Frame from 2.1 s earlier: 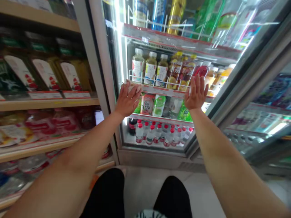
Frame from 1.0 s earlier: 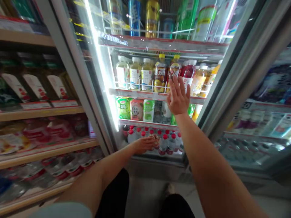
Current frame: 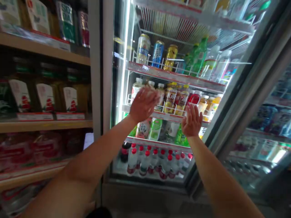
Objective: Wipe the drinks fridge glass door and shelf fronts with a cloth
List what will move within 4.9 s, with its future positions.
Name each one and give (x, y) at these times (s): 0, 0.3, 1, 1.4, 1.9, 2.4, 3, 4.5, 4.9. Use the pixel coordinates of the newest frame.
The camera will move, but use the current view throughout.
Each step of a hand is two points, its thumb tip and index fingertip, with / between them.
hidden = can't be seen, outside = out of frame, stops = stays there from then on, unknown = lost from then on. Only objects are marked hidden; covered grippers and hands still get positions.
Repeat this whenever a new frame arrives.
small beige patterned cloth: (152, 96) (158, 99) (180, 96) (173, 85) (169, 79) (189, 68) (195, 69) (188, 72) (192, 73)
left hand: (152, 105)/(160, 99) (157, 109)/(166, 102) (172, 101)/(183, 97) (170, 93)/(177, 87) (168, 90)/(170, 77) (168, 76)/(173, 65) (172, 66)/(174, 44) (173, 69)/(173, 44) (174, 70)/(175, 43)
right hand: (184, 118)/(187, 107) (184, 118)/(186, 107) (185, 117)/(185, 106) (185, 114)/(187, 102) (177, 86)/(170, 74) (185, 75)/(188, 65) (191, 73)/(189, 64) (186, 79)/(183, 70) (190, 78)/(190, 69)

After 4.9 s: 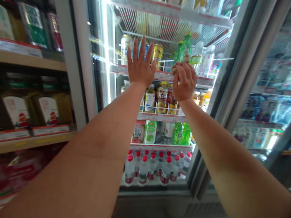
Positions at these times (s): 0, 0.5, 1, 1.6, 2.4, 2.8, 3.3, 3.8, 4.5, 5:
small beige patterned cloth: (179, 70) (177, 70) (174, 72) (180, 69) (176, 71) (174, 73) (177, 71) (172, 72) (194, 64) (195, 64)
left hand: (160, 68)/(157, 40) (162, 73)/(156, 39) (164, 73)/(158, 39) (162, 71)/(157, 38) (161, 74)/(156, 35) (162, 70)/(156, 39) (160, 75)/(158, 38) (160, 73)/(156, 37) (160, 75)/(157, 38) (159, 68)/(155, 41)
right hand: (178, 75)/(176, 65) (173, 76)/(171, 68) (173, 78)/(169, 70) (176, 78)/(174, 68) (174, 80)/(171, 69) (172, 80)/(169, 71) (174, 80)/(171, 70) (168, 82)/(165, 71) (191, 68)/(192, 57) (188, 72)/(189, 60)

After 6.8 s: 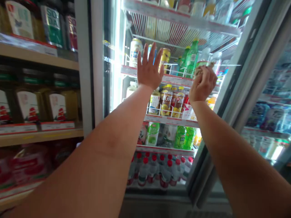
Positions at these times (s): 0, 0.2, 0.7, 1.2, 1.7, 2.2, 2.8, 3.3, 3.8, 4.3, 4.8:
small beige patterned cloth: (202, 71) (197, 71) (200, 72) (201, 73) (194, 75) (185, 77) (197, 68) (196, 69) (181, 72) (184, 73) (192, 72)
right hand: (200, 76)/(199, 67) (192, 79)/(192, 69) (194, 80)/(194, 69) (199, 77)/(198, 68) (190, 84)/(189, 72) (182, 87)/(179, 77) (191, 77)/(192, 65) (190, 78)/(191, 66) (176, 84)/(174, 72) (181, 81)/(178, 70) (189, 79)/(188, 67)

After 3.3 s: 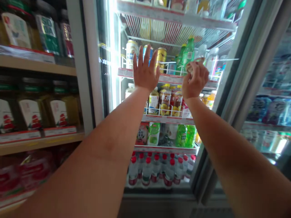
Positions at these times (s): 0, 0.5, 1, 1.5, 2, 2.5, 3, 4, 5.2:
small beige patterned cloth: (193, 67) (178, 72) (180, 72) (188, 70) (180, 71) (184, 72) (185, 70) (184, 69) (190, 74)
right hand: (187, 77)/(187, 64) (173, 84)/(170, 72) (178, 81)/(175, 69) (185, 78)/(184, 66) (177, 82)/(174, 70) (180, 78)/(179, 68) (180, 77)/(178, 67) (181, 76)/(178, 67) (184, 77)/(182, 70)

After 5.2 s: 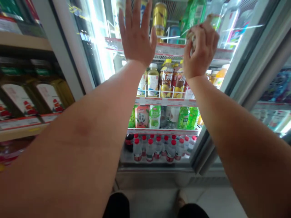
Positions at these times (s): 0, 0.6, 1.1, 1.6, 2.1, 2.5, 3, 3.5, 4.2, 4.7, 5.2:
small beige patterned cloth: (197, 36) (182, 42) (197, 37) (205, 36) (184, 45) (181, 48) (186, 46) (136, 34) (144, 58) (141, 48) (139, 41)
left hand: (151, 32)/(150, 1) (150, 31)/(149, 4) (149, 32)/(150, 3) (147, 33)/(148, 3) (149, 32)/(149, 2) (150, 32)/(150, 3) (150, 62)/(151, 37) unknown
right hand: (188, 43)/(187, 31) (179, 49)/(175, 36) (190, 46)/(190, 30) (199, 41)/(201, 27) (182, 57)/(176, 45) (180, 60)/(174, 47) (182, 58)/(176, 45) (135, 42)/(139, 14) (173, 65)/(177, 41) stops

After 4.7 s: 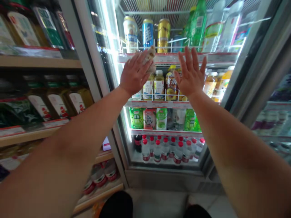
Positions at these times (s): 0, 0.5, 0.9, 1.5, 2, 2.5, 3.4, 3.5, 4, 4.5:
small beige patterned cloth: (148, 61) (146, 55) (143, 57) (146, 66) (142, 72) (140, 48) (176, 50) (183, 51) (181, 63) (183, 66)
left hand: (150, 72)/(151, 59) (143, 64)/(148, 58) (142, 69)/(145, 61) (140, 71)/(145, 67) (141, 83)/(146, 75) (137, 60)/(144, 51) (180, 64)/(181, 49) (188, 68)/(189, 47) (178, 77)/(184, 57) (140, 72)/(136, 53)
right hand: (176, 72)/(178, 51) (176, 72)/(178, 52) (182, 74)/(179, 57) (182, 75)/(180, 58) (182, 75)/(180, 58) (182, 75)/(180, 58) (176, 76)/(182, 56) (180, 75)/(183, 56) (179, 74)/(182, 59) (179, 76)/(183, 60)

